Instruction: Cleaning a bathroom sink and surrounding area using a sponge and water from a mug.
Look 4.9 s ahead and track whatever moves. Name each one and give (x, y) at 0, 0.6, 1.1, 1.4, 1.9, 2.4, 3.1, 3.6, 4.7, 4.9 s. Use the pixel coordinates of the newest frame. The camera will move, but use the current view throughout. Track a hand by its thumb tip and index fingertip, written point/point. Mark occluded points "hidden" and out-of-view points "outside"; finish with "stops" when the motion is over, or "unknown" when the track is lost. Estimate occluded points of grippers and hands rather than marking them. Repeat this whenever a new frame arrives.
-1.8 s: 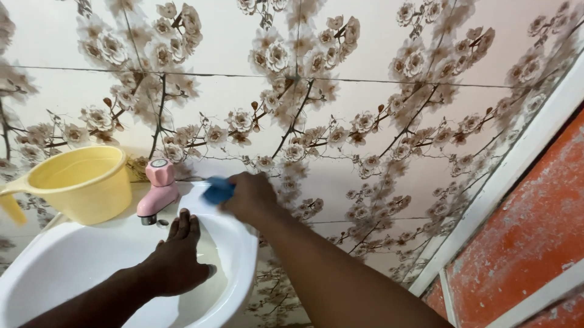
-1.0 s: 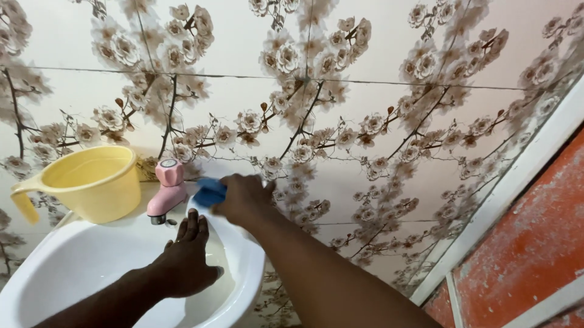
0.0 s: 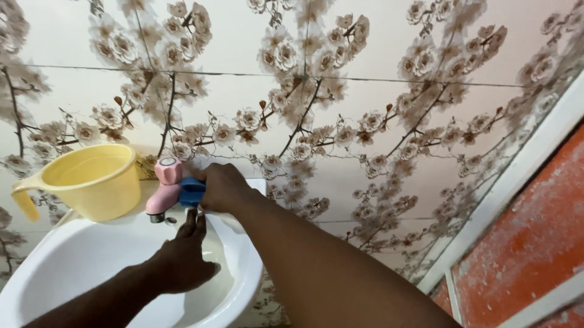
blue scrub brush: (192, 192) (220, 181) (234, 193) (234, 193) (234, 186) (234, 183) (196, 192) (192, 192) (190, 184) (233, 176)
left hand: (214, 269)/(199, 212) (210, 272)/(196, 216) (215, 266)/(197, 211) (216, 264)/(197, 211) (215, 260)/(197, 209) (219, 266)/(199, 212) (209, 268)/(194, 213) (185, 269)/(184, 225) (157, 214)/(146, 215) (163, 215)/(148, 220)
right hand: (203, 206)/(197, 183) (226, 202)/(225, 179) (238, 215)/(241, 184) (237, 211)/(241, 185) (222, 217)/(232, 183) (238, 199)/(242, 172) (203, 211)/(203, 179) (199, 209)/(201, 182) (194, 204)/(202, 170) (233, 192)/(243, 170)

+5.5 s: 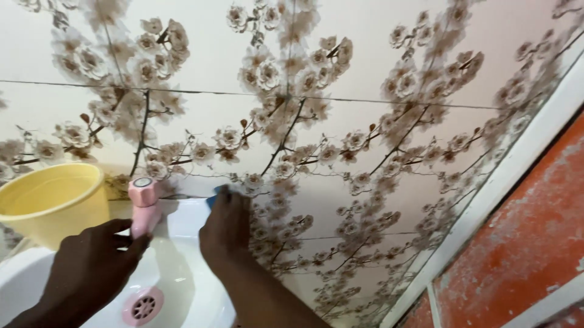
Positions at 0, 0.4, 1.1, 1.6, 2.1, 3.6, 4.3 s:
blue scrub brush: (215, 197) (178, 212) (209, 201) (213, 209) (215, 218) (211, 242) (234, 256)
left hand: (146, 240)/(135, 237) (142, 244)/(126, 242) (146, 254)/(133, 224) (133, 270)/(132, 220) (151, 268)/(131, 210) (194, 308)/(194, 317) (205, 302)/(199, 313)
right hand: (217, 216)/(223, 188) (183, 230)/(186, 198) (213, 218)/(215, 195) (212, 229)/(213, 196) (213, 239)/(218, 202) (208, 263)/(221, 228) (228, 284)/(245, 243)

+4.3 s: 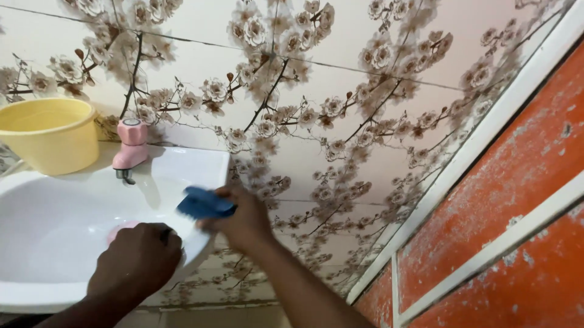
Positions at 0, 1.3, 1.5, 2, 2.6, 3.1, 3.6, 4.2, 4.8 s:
blue scrub brush: (205, 204) (195, 222) (208, 206) (162, 246) (161, 239) (147, 266) (159, 257) (189, 227) (209, 185)
left hand: (174, 240)/(169, 251) (162, 240)/(160, 225) (139, 242)/(137, 237) (117, 264)/(112, 263) (109, 261)/(100, 260) (117, 254)/(104, 265) (120, 271)/(113, 264) (115, 252)/(102, 271) (113, 253)/(102, 265)
right hand: (197, 227)/(218, 196) (199, 249)/(199, 195) (208, 226)/(213, 186) (164, 270)/(171, 224) (159, 264)/(175, 225) (151, 295)/(157, 247) (160, 288)/(166, 243) (185, 250)/(194, 212) (209, 206)/(217, 175)

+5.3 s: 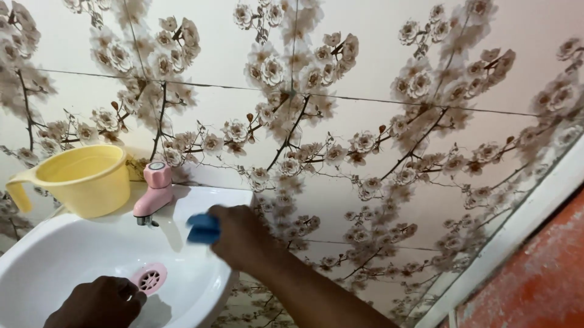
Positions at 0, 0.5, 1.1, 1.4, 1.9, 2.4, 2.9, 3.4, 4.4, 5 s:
blue scrub brush: (203, 230) (199, 197) (169, 150) (155, 155) (147, 163) (163, 151) (174, 174) (166, 180) (155, 172) (157, 152)
left hand: (136, 300)/(135, 302) (144, 264)/(127, 243) (157, 195)/(153, 202) (159, 198)/(151, 203) (161, 199)/(154, 195) (154, 189)/(152, 201) (157, 192)/(154, 206) (159, 198)/(150, 204) (140, 233)/(147, 202) (156, 218)/(146, 198)
right hand: (221, 242)/(214, 215) (199, 217)/(203, 193) (158, 166)/(170, 151) (160, 170)/(162, 147) (153, 180)/(155, 152) (157, 173)/(173, 153) (168, 163)/(176, 171) (160, 172)/(168, 180) (152, 199)/(162, 176) (168, 169)/(159, 150)

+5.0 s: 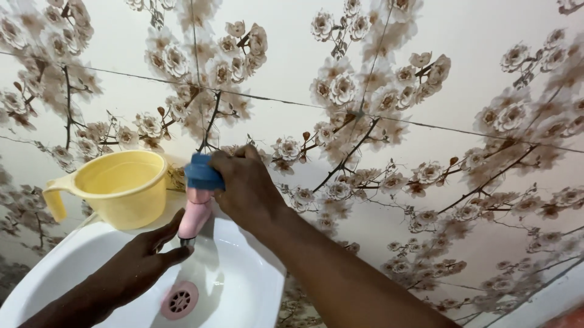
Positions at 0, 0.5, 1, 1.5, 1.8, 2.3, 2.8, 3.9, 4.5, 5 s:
blue scrub brush: (204, 173) (202, 187) (209, 169) (197, 169) (192, 181) (191, 183) (188, 201) (210, 222) (212, 210) (193, 201)
left hand: (195, 245)/(183, 218) (198, 238)/(193, 215) (197, 238)/(191, 212) (198, 239)/(191, 214) (197, 241)/(190, 220) (200, 240)/(194, 218) (200, 246)/(194, 232) (175, 268)/(188, 225) (172, 266)/(190, 220) (183, 261)/(190, 225)
right hand: (215, 194)/(207, 171) (223, 204)/(208, 189) (202, 199)/(212, 168) (201, 197)/(206, 170) (205, 202)/(206, 173) (201, 202)/(207, 175) (195, 224)/(211, 204) (198, 235)/(217, 231) (197, 240)/(219, 207) (201, 227)/(202, 190)

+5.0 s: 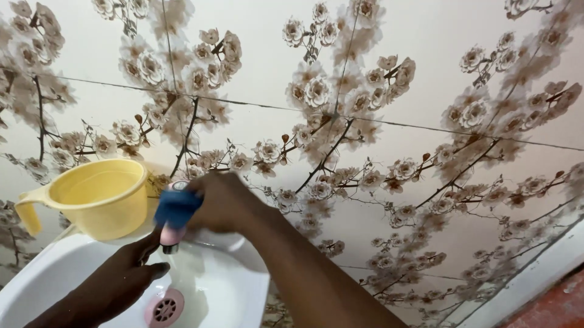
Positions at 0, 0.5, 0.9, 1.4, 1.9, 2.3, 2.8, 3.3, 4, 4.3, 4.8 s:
blue scrub brush: (177, 209) (184, 186) (170, 189) (176, 187) (178, 185) (176, 201) (212, 179) (200, 222) (155, 310) (147, 314) (147, 314)
left hand: (170, 269)/(176, 233) (176, 239)/(176, 245) (172, 237)/(176, 233) (179, 240)/(176, 238) (178, 240)/(179, 237) (182, 227)/(179, 243) (182, 241)/(177, 229) (182, 240)/(181, 231) (132, 272)/(134, 270) (126, 267)/(135, 266) (125, 248)/(132, 250)
right hand: (185, 234)/(186, 197) (195, 205)/(202, 177) (189, 204)/(196, 180) (189, 209)/(192, 181) (187, 212)/(184, 177) (197, 213)/(190, 178) (193, 203)/(209, 195) (197, 201)/(199, 214) (139, 317)/(149, 320) (152, 232)/(156, 242) (134, 201)/(135, 204)

